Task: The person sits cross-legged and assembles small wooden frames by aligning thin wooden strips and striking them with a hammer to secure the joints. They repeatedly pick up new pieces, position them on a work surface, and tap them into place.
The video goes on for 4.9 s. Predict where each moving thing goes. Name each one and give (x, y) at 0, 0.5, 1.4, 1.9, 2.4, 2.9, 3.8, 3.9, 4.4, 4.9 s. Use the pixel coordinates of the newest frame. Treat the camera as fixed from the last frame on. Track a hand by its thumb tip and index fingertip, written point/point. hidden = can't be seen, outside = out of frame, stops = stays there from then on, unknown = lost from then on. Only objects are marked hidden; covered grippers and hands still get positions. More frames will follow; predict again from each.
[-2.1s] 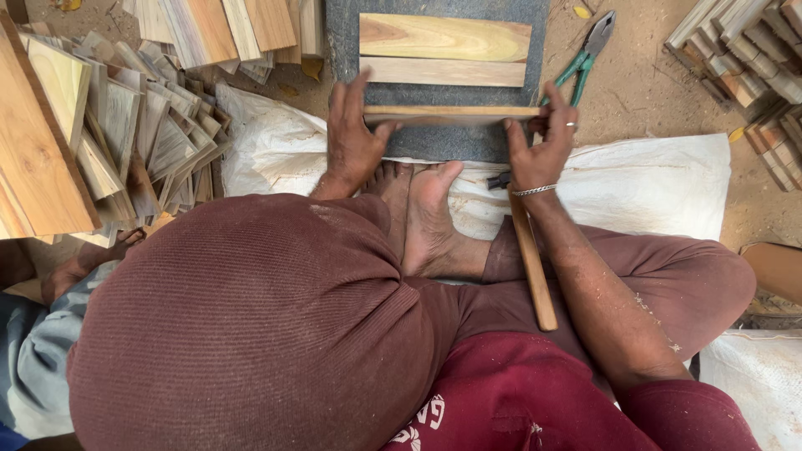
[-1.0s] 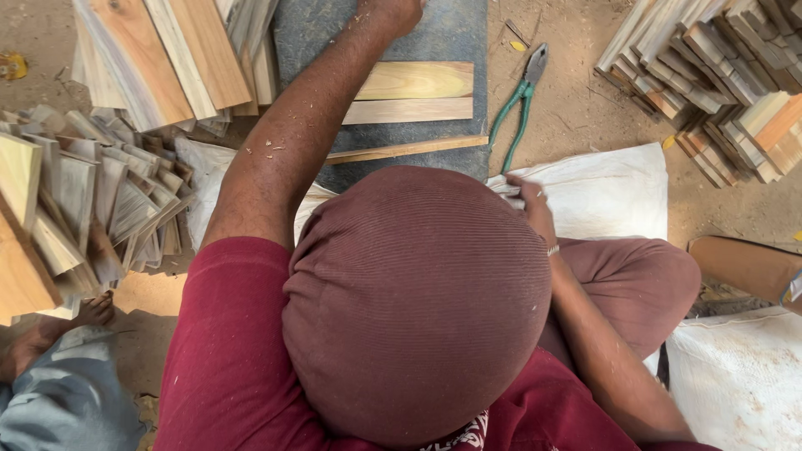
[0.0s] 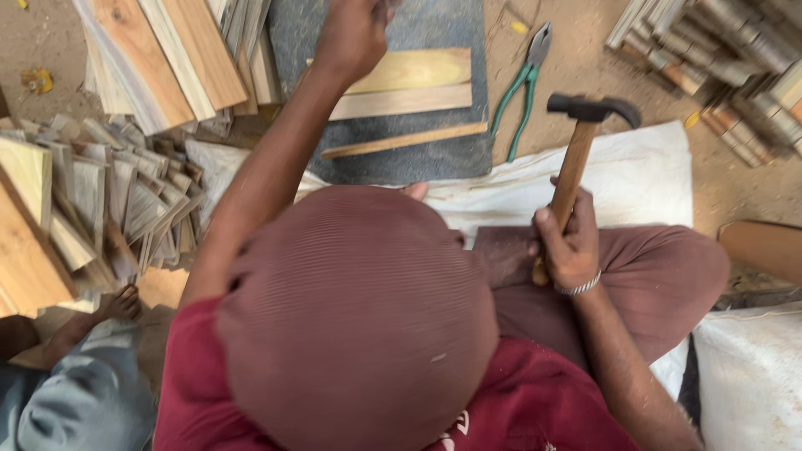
claw hammer with wooden handle: (574, 169) (522, 168) (498, 171) (465, 173) (484, 179) (471, 186) (445, 156) (447, 150) (480, 122) (485, 135)
pale wooden plank with a knot: (405, 139) (411, 136) (416, 134) (411, 134) (414, 135) (412, 141) (413, 163) (414, 158) (407, 142) (410, 159)
narrow pale wooden strip: (401, 101) (401, 101) (401, 101) (401, 101) (401, 101) (401, 101) (401, 101) (401, 101) (401, 101) (405, 124)
left hand: (384, 13)/(387, 12) (404, 136)/(403, 137) (412, 133)/(411, 135) (414, 134)/(413, 134) (409, 133)/(408, 135) (415, 141)/(408, 119) (408, 158)/(398, 131) (410, 159)/(400, 132) (361, 133)/(338, 105) (363, 151)/(338, 123)
right hand: (540, 212)/(551, 185) (503, 199)/(509, 178) (489, 204)/(493, 189) (474, 207)/(491, 200) (473, 201)/(484, 187) (477, 209)/(489, 203) (443, 177)/(462, 176) (446, 181)/(464, 180) (459, 139)/(476, 123) (466, 153)/(485, 132)

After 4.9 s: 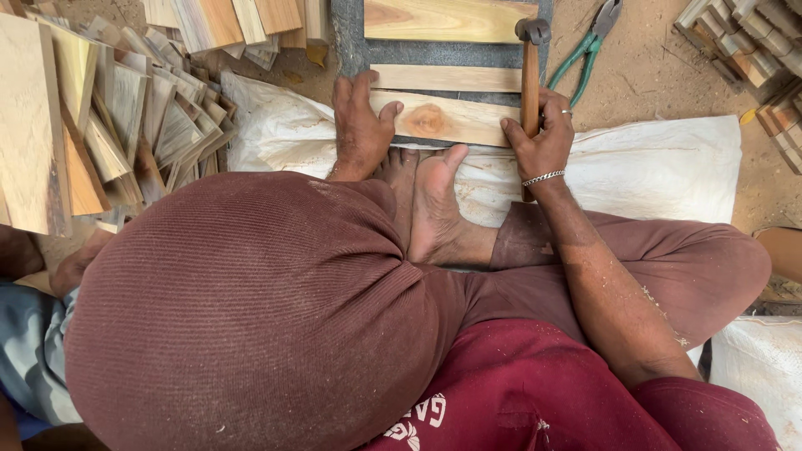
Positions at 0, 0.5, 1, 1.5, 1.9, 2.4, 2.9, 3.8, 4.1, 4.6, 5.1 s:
claw hammer with wooden handle: (530, 98) (551, 86) (525, 57) (569, 106) (710, 200) (549, 133) (709, 167) (516, 112) (511, 105) (513, 111) (517, 105)
pale wooden plank with a knot: (445, 119) (450, 122) (450, 129) (449, 129) (462, 55) (467, 69) (467, 86) (443, 92) (443, 92) (443, 92) (450, 82)
narrow pale wooden strip: (445, 79) (452, 80) (453, 88) (448, 88) (469, 45) (472, 58) (470, 80) (444, 84) (444, 84) (444, 84) (450, 75)
left hand: (396, 105)/(374, 72) (423, 120)/(406, 71) (441, 140)/(450, 96) (426, 150)/(433, 92) (398, 52)/(409, 41) (411, 86)/(421, 58) (427, 90)/(431, 80) unknown
right hand: (504, 118)/(528, 97) (525, 106)/(542, 97) (556, 56)/(567, 44) (540, 127)/(552, 107) (615, 164)/(624, 143) (535, 171)/(554, 177) (609, 191)/(616, 178) (511, 161)/(532, 157) (510, 170)/(526, 163) (508, 149)/(528, 146) (508, 142)/(530, 142)

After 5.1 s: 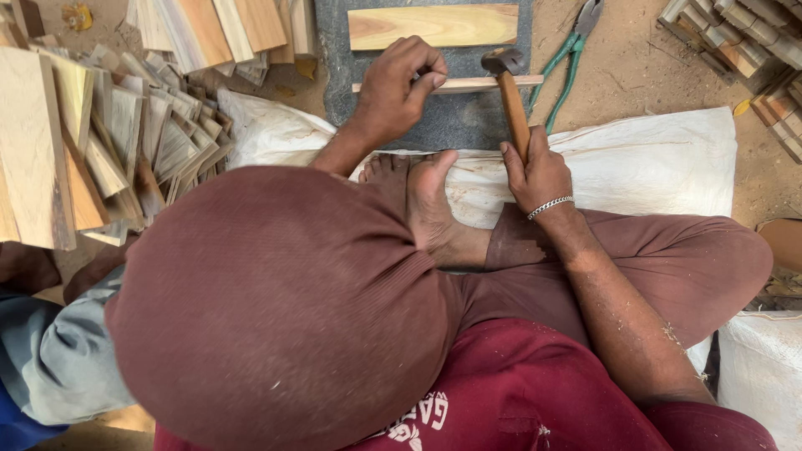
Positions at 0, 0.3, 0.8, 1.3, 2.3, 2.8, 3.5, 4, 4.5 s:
claw hammer with wooden handle: (513, 110) (516, 110) (530, 113) (512, 122) (712, 229) (508, 112) (547, 109) (502, 93) (539, 86)
pale wooden plank with a knot: (447, 89) (455, 88) (456, 88) (454, 87) (457, 89) (457, 87) (447, 129) (449, 123) (448, 130)
yellowish wooden plank: (432, 26) (432, 26) (432, 26) (432, 26) (432, 26) (432, 26) (432, 26) (432, 26) (452, 56)
left hand: (439, 75)/(437, 79) (448, 74)/(445, 77) (454, 76)/(449, 78) (453, 77)/(450, 79) (454, 92)/(453, 60) (451, 89)/(450, 60) (441, 114)/(442, 75) (441, 93)/(432, 54) (402, 92)/(386, 56)
right hand: (504, 146)/(526, 145) (507, 146)/(527, 146) (517, 148)/(527, 150) (515, 159)/(536, 162) (581, 179)/(574, 171) (508, 161)/(524, 161) (529, 147)/(546, 160) (495, 125)/(506, 133) (509, 115)/(526, 102)

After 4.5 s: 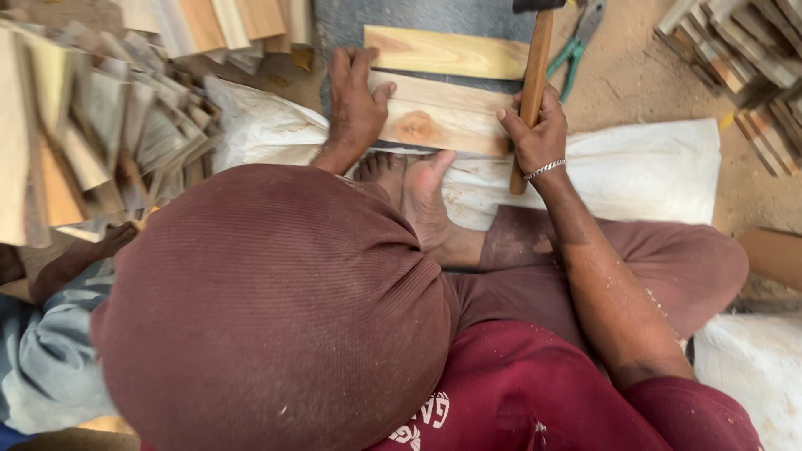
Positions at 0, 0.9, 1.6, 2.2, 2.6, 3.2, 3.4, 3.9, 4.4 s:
claw hammer with wooden handle: (534, 85) (549, 69) (571, 78) (595, 87) (630, 123) (514, 182) (569, 179) (586, 166) (759, 169)
pale wooden plank with a knot: (441, 129) (445, 129) (457, 128) (452, 104) (454, 97) (454, 86) (451, 84) (480, 82) (562, 51)
narrow pale wooden strip: (444, 95) (445, 96) (455, 93) (456, 88) (459, 87) (461, 73) (457, 72) (488, 69) (587, 31)
yellowish wooden plank: (446, 53) (442, 54) (454, 52) (463, 66) (467, 76) (471, 58) (466, 59) (501, 54) (612, 9)
left hand: (395, 89)/(379, 52) (420, 124)/(406, 66) (430, 154)/(436, 85) (385, 83)/(376, 49) (372, 71)/(387, 61) (377, 72)/(391, 61) (379, 74)/(388, 56) (417, 56)/(425, 24) (599, 0)/outside
right hand: (503, 115)/(521, 101) (523, 103)/(533, 89) unknown

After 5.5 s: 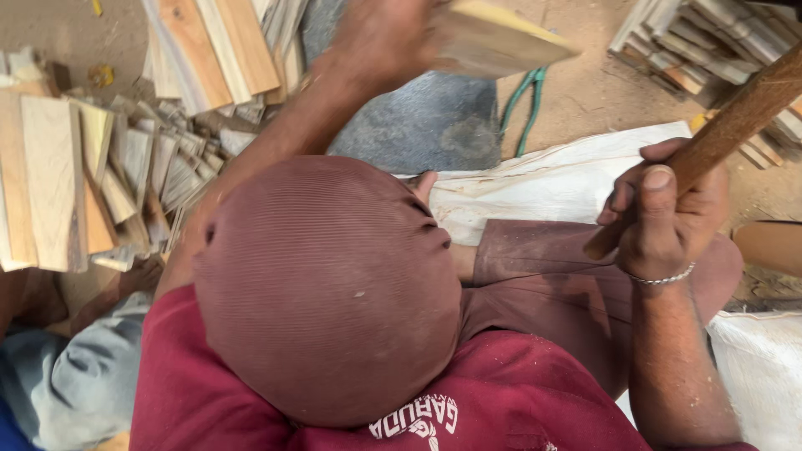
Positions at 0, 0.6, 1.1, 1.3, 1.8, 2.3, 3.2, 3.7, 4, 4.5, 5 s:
claw hammer with wooden handle: (714, 140) (527, 147) (524, 235) stops
pale wooden plank with a knot: (486, 60) (437, 75) (704, 124) outside hidden hidden outside outside hidden hidden hidden
narrow pale wooden strip: (495, 46) (443, 61) (600, 111) outside hidden hidden outside outside hidden hidden hidden
yellowish wooden plank: (504, 28) (443, 46) (559, 89) (745, 128) outside outside outside outside hidden hidden hidden
orange plank with grey edge: (188, 53) (188, 53) (188, 53) (188, 53) (188, 53) (188, 53) (188, 53) (188, 53) (84, 63) (165, 43) (253, 92)
narrow whitish wooden strip: (226, 50) (226, 50) (226, 50) (226, 50) (226, 50) (226, 50) (226, 50) (226, 50) (116, 49) (199, 29) (284, 76)
light brown wooden plank: (253, 46) (253, 46) (253, 46) (253, 46) (253, 46) (253, 46) (253, 46) (253, 46) (159, 38) (232, 18) (314, 58)
left hand: (449, 40)/(445, 14) (388, 92)/(388, 73) (461, 161)/(485, 122) (438, 131)/(452, 101) (374, 90)/(374, 76) (268, 71)/(265, 51) (153, 56)/(163, 31) (51, 123)/(41, 100) (162, 100)/(112, 82) (232, 100)/(176, 85) (303, 139)/(275, 122)
right hand: (663, 167)/(656, 157) (505, 182)/(515, 186) (595, 171)/(629, 146) (780, 220)/outside outside (577, 151)/(588, 131) (543, 153)/(557, 139) (513, 140)/(521, 115) (405, 140)/(404, 115) (259, 82)/(268, 50) (330, 133)/(345, 91)

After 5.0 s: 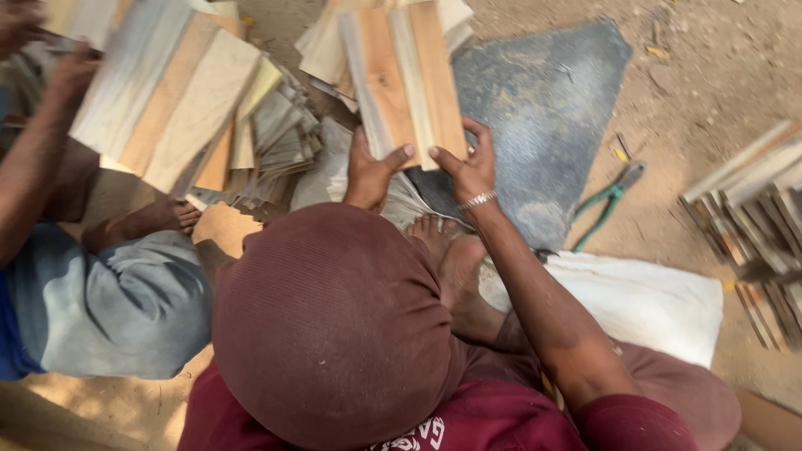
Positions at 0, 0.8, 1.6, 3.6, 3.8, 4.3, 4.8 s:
claw hammer with wooden handle: (544, 261) (544, 261) (544, 261) (544, 261) (544, 261) (544, 261) (561, 322)
orange plank with grey edge: (380, 88) (460, 152) (500, 182) (494, 182) (493, 185) (505, 182) (507, 180)
narrow whitish wooden strip: (412, 85) (489, 135) (515, 156) stops
light brown wooden plank: (440, 80) (513, 123) (519, 129) stops
left hand: (410, 148)/(387, 122) (487, 190)/(467, 146) (481, 187)/(465, 112) (569, 45)/(561, 43) (548, 56)/(560, 50) (518, 175)/(519, 174) (516, 175)/(513, 177)
right hand: (433, 151)/(461, 121) (524, 146)/(541, 121) (586, 175)/(598, 151) (550, 203)/(568, 187) (548, 204)/(565, 189) (558, 197)/(571, 186) (540, 301)/(575, 262)

